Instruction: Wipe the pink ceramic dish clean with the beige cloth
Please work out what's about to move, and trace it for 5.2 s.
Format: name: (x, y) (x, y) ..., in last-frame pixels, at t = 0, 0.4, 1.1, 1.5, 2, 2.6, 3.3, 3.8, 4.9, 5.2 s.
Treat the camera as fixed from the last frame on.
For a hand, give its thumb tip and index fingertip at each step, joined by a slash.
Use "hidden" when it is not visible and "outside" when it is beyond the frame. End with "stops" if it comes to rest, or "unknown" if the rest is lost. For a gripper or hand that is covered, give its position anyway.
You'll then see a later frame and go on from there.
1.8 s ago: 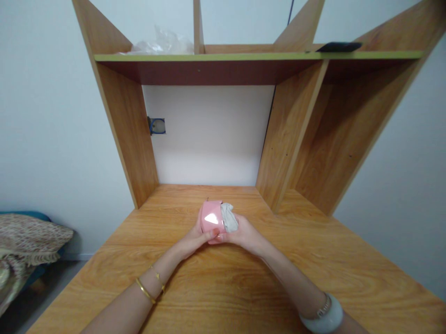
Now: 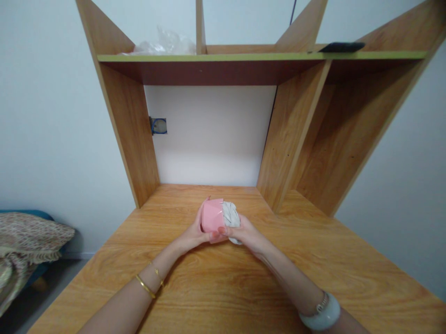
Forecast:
pink ceramic dish: (213, 220) (212, 224) (210, 220) (214, 218) (211, 222) (212, 222) (214, 220) (207, 227) (216, 219) (212, 220)
beige cloth: (231, 218) (227, 221) (226, 215) (232, 213) (230, 214) (228, 215) (232, 215) (222, 227) (232, 215) (225, 218)
left hand: (218, 235)/(207, 197) (206, 224)/(219, 213) (195, 211)/(223, 228) (216, 226)/(209, 201) (200, 208)/(223, 219) (196, 209)/(224, 234) (205, 223)/(215, 210) (199, 209)/(222, 219) (208, 220)/(222, 212) (203, 209)/(225, 216)
right hand: (219, 230)/(214, 218) (214, 245)/(213, 233) (214, 234)/(215, 226) (220, 227)/(215, 215) unknown

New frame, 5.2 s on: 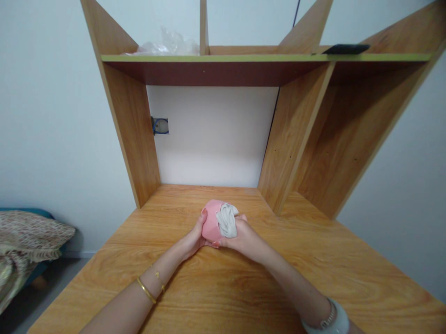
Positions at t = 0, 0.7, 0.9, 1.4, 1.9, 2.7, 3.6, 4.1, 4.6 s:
pink ceramic dish: (214, 222) (223, 223) (222, 222) (216, 224) (215, 228) (217, 222) (208, 227) (210, 226) (217, 224)
beige cloth: (227, 220) (237, 215) (239, 214) (232, 219) (229, 218) (232, 217) (220, 225) (222, 225) (221, 231)
left hand: (205, 210)/(226, 217) (224, 241)/(226, 225) (226, 241)/(210, 203) (210, 223)/(217, 210) (199, 212)/(230, 230) (211, 221)/(220, 211) (201, 207)/(222, 217) (203, 209)/(223, 221) (208, 211)/(216, 216)
right hand: (212, 245)/(217, 234) (223, 221)/(223, 217) (226, 218)/(224, 213) (220, 236)/(216, 224) (213, 232)/(215, 225) (221, 230)/(217, 221) (212, 249)/(212, 238) (215, 243)/(218, 241) (223, 240)/(222, 245)

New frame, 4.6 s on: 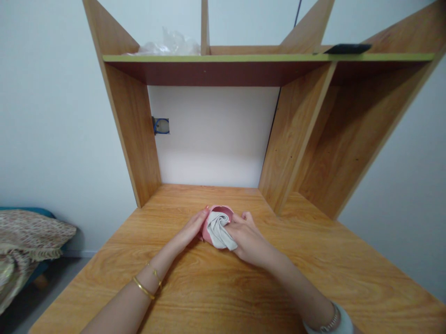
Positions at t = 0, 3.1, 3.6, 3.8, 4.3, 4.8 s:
pink ceramic dish: (217, 224) (293, 230) (295, 230) (295, 230) (300, 230) (300, 230)
beige cloth: (221, 231) hidden hidden hidden (270, 260) (261, 263)
left hand: (208, 211)/(216, 216) (283, 223)/(284, 228) (284, 224)/(285, 223) (285, 221)/(289, 226) (278, 247)/(264, 244) (262, 230)/(254, 235)

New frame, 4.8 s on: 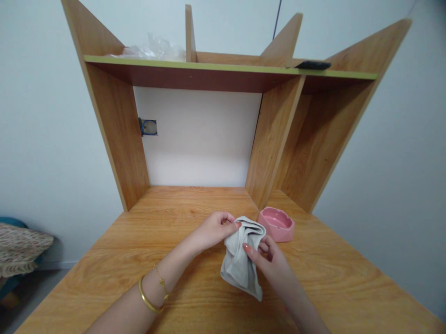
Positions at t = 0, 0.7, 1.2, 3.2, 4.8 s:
beige cloth: (243, 256) (251, 253) (257, 232) (283, 300) (249, 296)
left hand: (245, 225)/(238, 231) (238, 215)/(232, 220) (225, 221)/(221, 223) (210, 227)/(206, 234) (234, 257)/(231, 254)
right hand: (245, 243)/(247, 238) (268, 259)/(266, 256) (296, 226)/(289, 223) (332, 285)/(333, 296) outside

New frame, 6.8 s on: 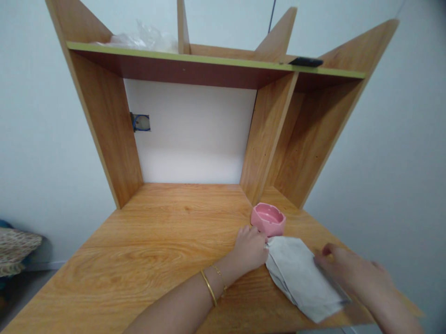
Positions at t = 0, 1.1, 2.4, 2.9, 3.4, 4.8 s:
left hand: (269, 248)/(268, 245) (185, 222)/(180, 231) (189, 229)/(183, 237) stops

